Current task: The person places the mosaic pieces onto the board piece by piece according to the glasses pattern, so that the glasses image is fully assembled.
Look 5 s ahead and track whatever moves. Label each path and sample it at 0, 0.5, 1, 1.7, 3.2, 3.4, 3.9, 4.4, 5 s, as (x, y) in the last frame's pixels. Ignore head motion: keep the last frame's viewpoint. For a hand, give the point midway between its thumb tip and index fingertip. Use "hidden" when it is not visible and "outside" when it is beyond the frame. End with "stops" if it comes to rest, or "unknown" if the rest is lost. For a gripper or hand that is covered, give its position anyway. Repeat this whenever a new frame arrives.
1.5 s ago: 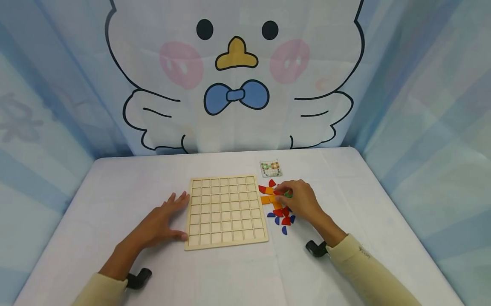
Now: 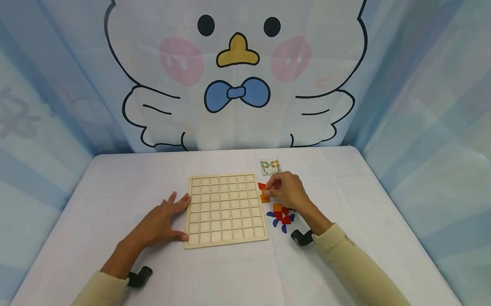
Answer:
orange square tile: (265, 194) (252, 193) stops
red quarter-circle tile: hidden hidden hidden (271, 180) (250, 184) stops
right hand: (267, 191) (254, 189) (255, 188) (273, 178) (252, 183) (251, 184) (258, 178) (269, 189) (266, 185)

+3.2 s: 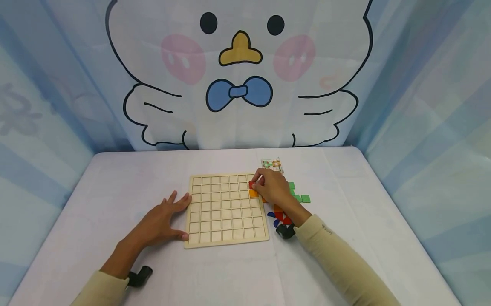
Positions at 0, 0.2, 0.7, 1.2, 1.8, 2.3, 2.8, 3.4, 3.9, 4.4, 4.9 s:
orange square tile: hidden hidden hidden (268, 190) (267, 188) (250, 184) (243, 185) stops
red quarter-circle tile: (262, 186) (262, 186) (262, 186) (262, 186) (262, 186) hidden hidden hidden (262, 185) (263, 187) (248, 185)
right hand: (254, 183) (253, 184) (259, 178) (270, 189) (267, 185) (252, 181) (245, 183) (252, 179) (262, 184) (263, 185) (249, 181)

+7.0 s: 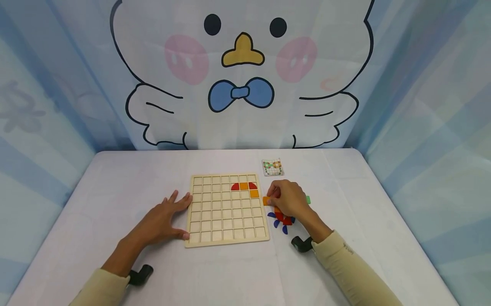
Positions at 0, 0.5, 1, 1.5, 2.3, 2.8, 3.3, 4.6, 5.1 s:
orange square tile: (267, 201) (256, 193) (237, 194) stops
red quarter-circle tile: (279, 194) (279, 194) (279, 194) (279, 194) (279, 194) (275, 195) (271, 194) (238, 200) (236, 203)
right hand: (268, 198) (258, 190) (240, 191) (238, 192) (275, 188) (277, 193) (270, 192) (241, 198) (239, 200)

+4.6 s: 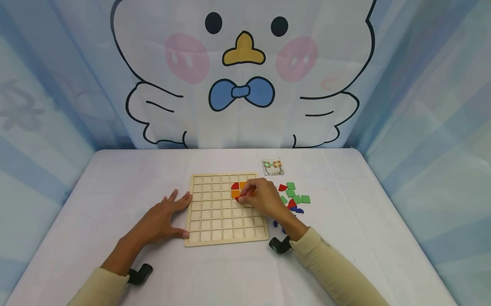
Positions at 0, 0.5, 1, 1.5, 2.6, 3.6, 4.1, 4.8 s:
orange square tile: (279, 207) (279, 207) (279, 207) (279, 207) (270, 203) (245, 202) stops
right hand: (241, 198) (239, 199) (244, 198) (274, 192) (273, 201) (247, 200) (268, 188) (277, 188)

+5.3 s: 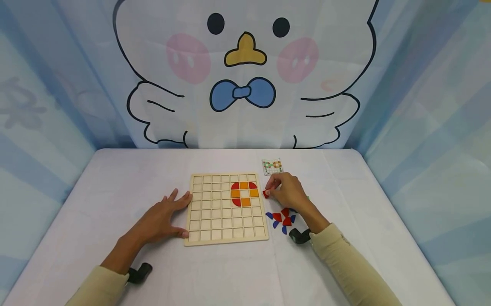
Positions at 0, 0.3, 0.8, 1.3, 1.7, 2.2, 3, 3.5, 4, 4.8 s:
red quarter-circle tile: (266, 194) (258, 198) (254, 202) stops
blue semicircle tile: (269, 215) (269, 215) (269, 215) (269, 215) (269, 215) (269, 215) (270, 218) (265, 214) (254, 213) (254, 213)
right hand: (267, 190) (261, 194) (256, 199) (260, 197) (273, 198) (271, 212) (272, 215) (264, 208) (255, 208) (253, 208)

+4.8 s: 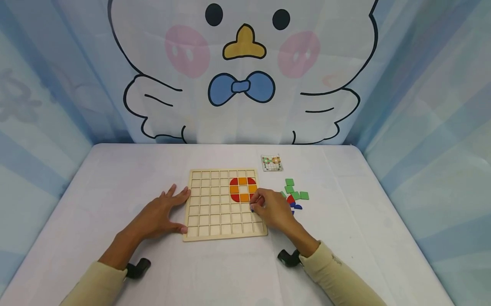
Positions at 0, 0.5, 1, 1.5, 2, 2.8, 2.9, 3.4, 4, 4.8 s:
blue semicircle tile: (274, 221) (274, 221) (274, 221) (274, 223) (272, 225) (264, 216) (263, 216) (260, 216) (253, 215) (255, 216)
right hand: (252, 204) (254, 204) (270, 204) (275, 218) (273, 222) (265, 215) (263, 215) (260, 216) (255, 217) (257, 214)

